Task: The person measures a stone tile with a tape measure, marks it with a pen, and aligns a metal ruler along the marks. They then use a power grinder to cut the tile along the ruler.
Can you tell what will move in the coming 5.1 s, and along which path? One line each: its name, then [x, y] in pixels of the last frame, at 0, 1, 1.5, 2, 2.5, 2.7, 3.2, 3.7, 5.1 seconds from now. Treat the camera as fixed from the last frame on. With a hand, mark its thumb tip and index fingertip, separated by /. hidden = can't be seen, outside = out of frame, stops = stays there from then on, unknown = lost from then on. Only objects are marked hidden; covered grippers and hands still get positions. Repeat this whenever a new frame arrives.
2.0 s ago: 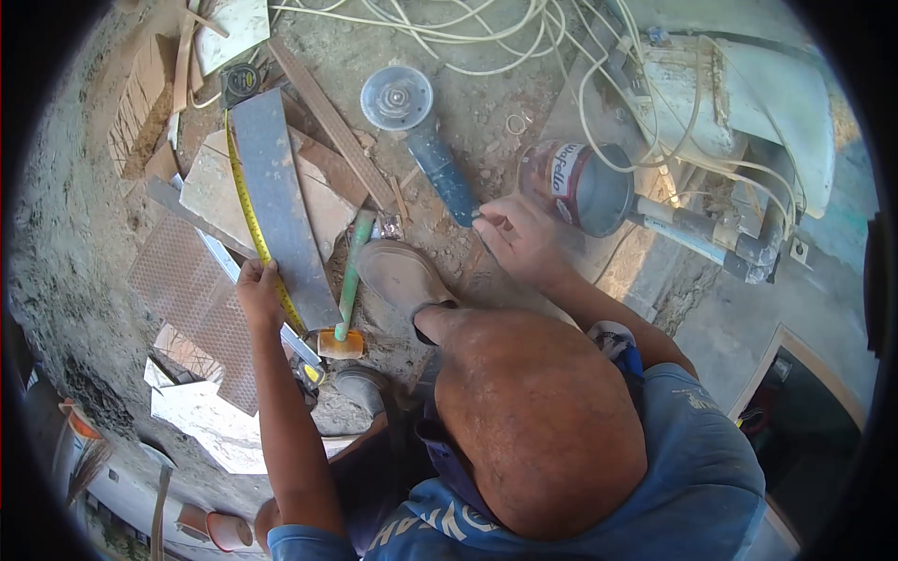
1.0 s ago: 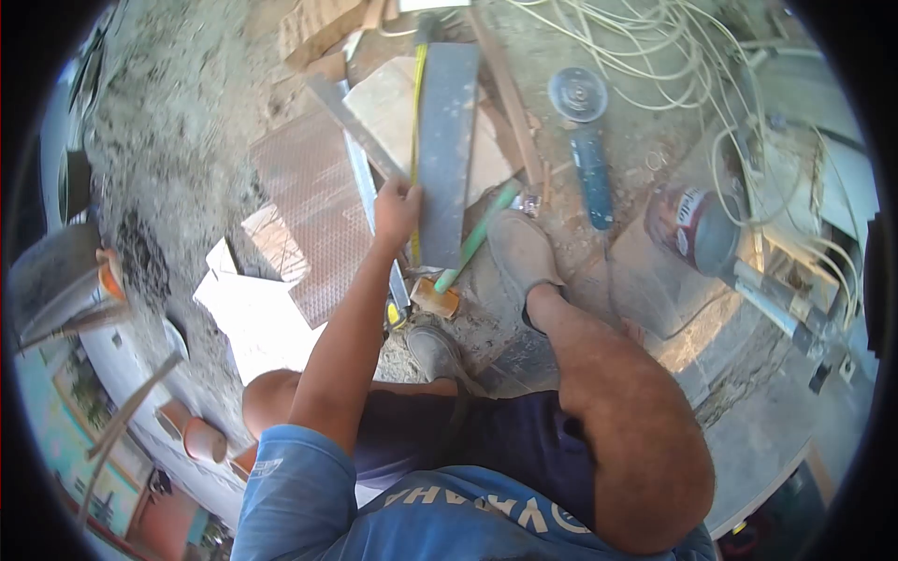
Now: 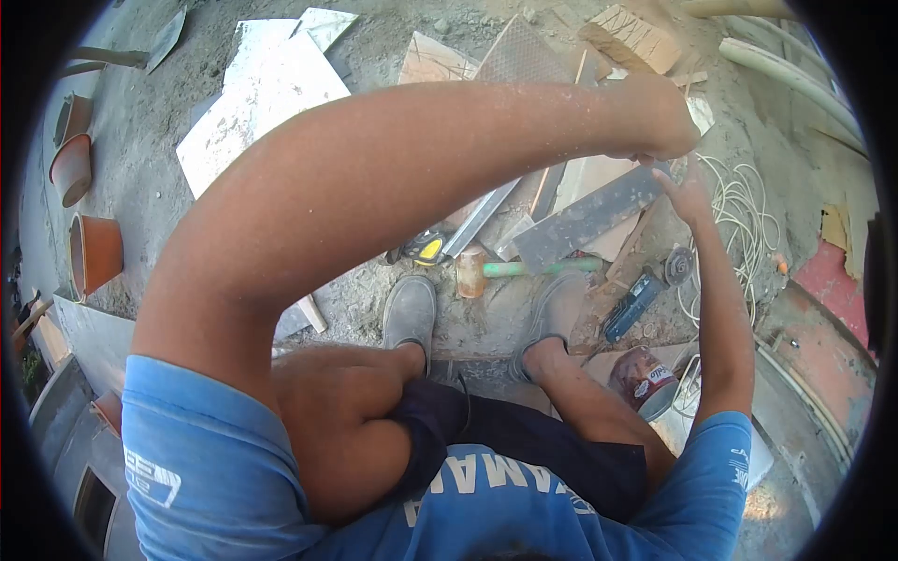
tape measure with yellow blade: hidden hidden [450, 152] [407, 311] [430, 312] [431, 314] [424, 321] [478, 269] [483, 285]
left hand: [679, 146]/[648, 153] [810, 140]/[788, 150] [490, 211]/[490, 112] [440, 287]/[450, 295] [460, 301]/[457, 305] [462, 298]/[457, 304] [467, 300]/[458, 310] [510, 249]/[505, 261] [516, 248]/[507, 263]
right hand: [660, 175]/[681, 148] [663, 107]/[668, 88] unknown

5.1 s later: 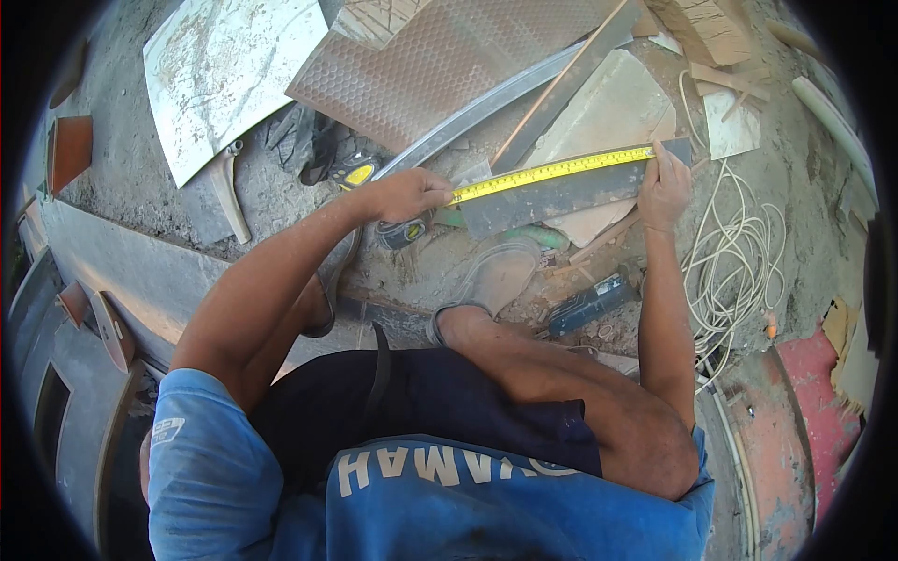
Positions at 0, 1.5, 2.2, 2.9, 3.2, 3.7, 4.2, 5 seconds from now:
tape measure with yellow blade: [404, 231] [410, 235] [412, 233] [420, 231] [421, 230] [422, 231] [545, 207] [688, 211]
left hand: [455, 198]/[442, 213] [452, 198]/[434, 216] [450, 198]/[435, 217] [455, 197]/[438, 215] [455, 196]/[438, 215] [454, 198]/[437, 218] [594, 145]/[592, 163] [411, 217]/[389, 194]
right hand: [654, 159]/[655, 141] [652, 158]/[656, 153] [653, 157]/[655, 151] [651, 154]/[656, 151] [651, 155]/[657, 152] [655, 157]/[660, 150] [655, 194]/[643, 142] [681, 218]/[699, 176]

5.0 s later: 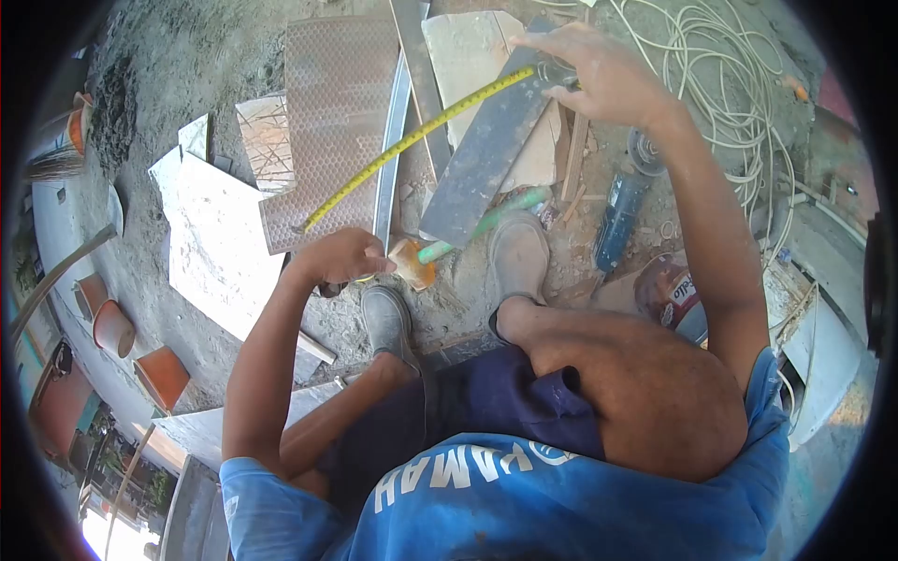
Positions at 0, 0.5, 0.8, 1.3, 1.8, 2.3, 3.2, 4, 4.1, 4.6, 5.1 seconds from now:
tape measure with yellow blade: [554, 74] [483, 213] [544, 245] outside [127, 200] [280, 473] [217, 409] hidden hidden [66, 183] [76, 245]
white and red marker pen: hidden hidden hidden hidden hidden hidden [344, 401] [344, 401] [346, 399] [356, 388] [248, 409]
left hand: [385, 272]/[368, 267] [406, 260]/[413, 254] [536, 265]/[534, 251] [511, 59]/[582, 62] unknown
right hand: [559, 85]/[523, 43] [505, 235]/[478, 197] [543, 277]/[555, 223] [517, 415]/[538, 423] [494, 411]/[503, 416] [522, 289]/[523, 243] [191, 471]/[173, 315] unknown

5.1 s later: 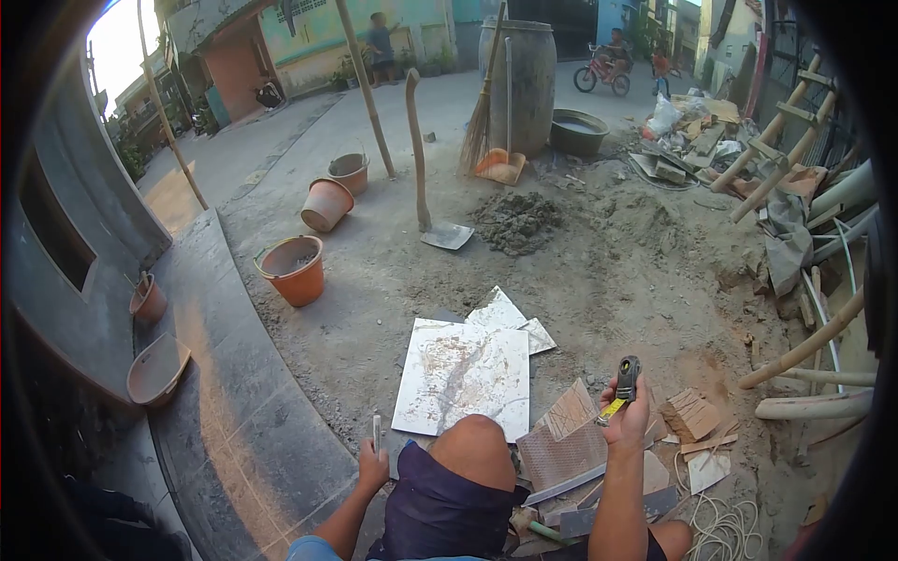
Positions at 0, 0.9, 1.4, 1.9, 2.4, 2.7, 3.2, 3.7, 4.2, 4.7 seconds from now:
tape measure with yellow blade: [627, 377] [580, 358] [429, 305] [521, 332] [591, 378] [650, 395] [700, 402] [707, 451] [672, 484] [676, 481]
white and red marker pen: [376, 432] [559, 327] [399, 297] [493, 308] [591, 351] [600, 368] [629, 404] [603, 479] [565, 490] [571, 495]
left hand: [385, 452]/[377, 445] [598, 357]/[592, 352] [439, 296]/[443, 304] [540, 326]/[538, 327] [602, 395]/[576, 378] [618, 416]/[604, 380] [635, 439]/[621, 432] [592, 502]/[584, 501] [563, 505]/[559, 506] [568, 512]/[563, 510]
right hand: [644, 376]/[628, 373] [600, 421]/[621, 386] [716, 525]/[714, 522] [604, 423]/[632, 363] [559, 417]/[611, 348] [645, 394]/[648, 366] [703, 388]/[701, 377] [703, 438]/[705, 440] [669, 472]/[676, 480] [670, 472]/[681, 478]

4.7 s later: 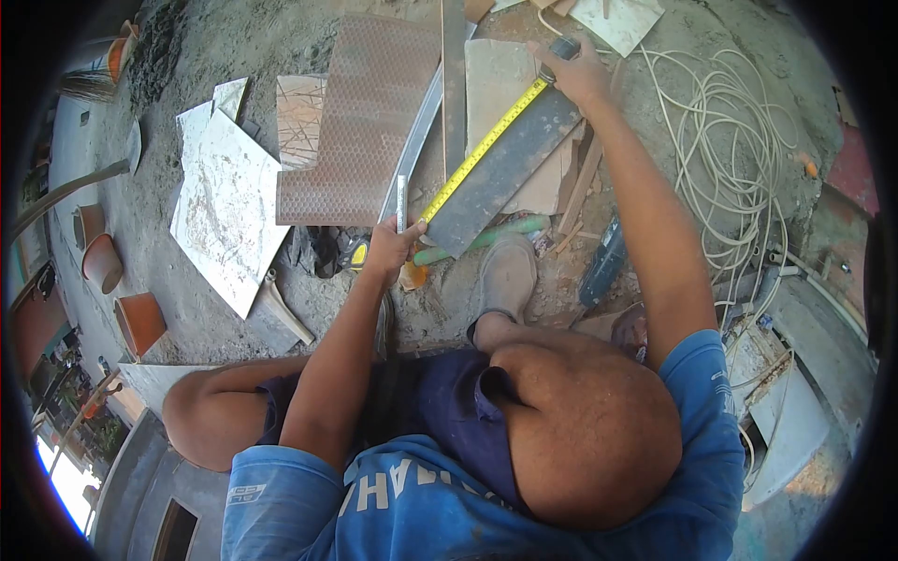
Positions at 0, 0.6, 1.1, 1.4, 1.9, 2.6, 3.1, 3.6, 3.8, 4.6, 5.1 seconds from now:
tape measure with yellow blade: [558, 56] [564, 60] [586, 44] stops
white and red marker pen: [401, 205] [401, 205] [402, 205] [404, 206] [401, 208] [425, 150] outside outside hidden outside hidden
left hand: [426, 223]/[421, 226] [427, 223]/[421, 227] [427, 224]/[422, 229] [429, 226]/[423, 230] [427, 224]/[420, 227] [444, 173]/[441, 170] outside unknown
right hand: [529, 49]/[574, 44] [538, 63]/[570, 30] [565, 54]/[594, 19] [567, 47]/[597, 16] [569, 46]/[599, 12] [570, 49]/[600, 13] [577, 50]/[599, 13] stops

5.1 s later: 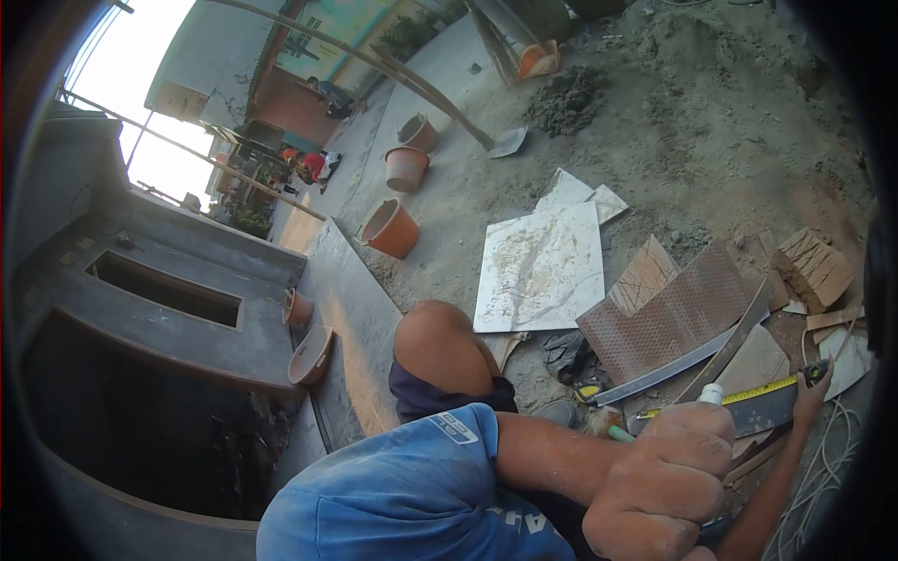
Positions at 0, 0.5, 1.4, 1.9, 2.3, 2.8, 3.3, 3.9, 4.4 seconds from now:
white and red marker pen: [706, 400] [754, 352] [772, 379] [778, 390] [780, 388] [778, 390] [799, 406] [824, 425] [788, 408]
left hand: [706, 547]/[671, 519] [763, 372]/[748, 361] [759, 392]/[778, 371] [755, 395]/[796, 381] [756, 392]/[794, 380] [753, 394]/[775, 382] [754, 396]/[770, 382] [756, 394]/[796, 380] [755, 393]/[796, 377]
right hand: [806, 376]/[831, 356] [805, 377]/[831, 356] [802, 379]/[832, 359] [804, 383]/[832, 360] [805, 387]/[832, 358] [787, 395]/[794, 385] [792, 388]/[791, 385] [821, 455]/[824, 447] [774, 401]/[776, 393]

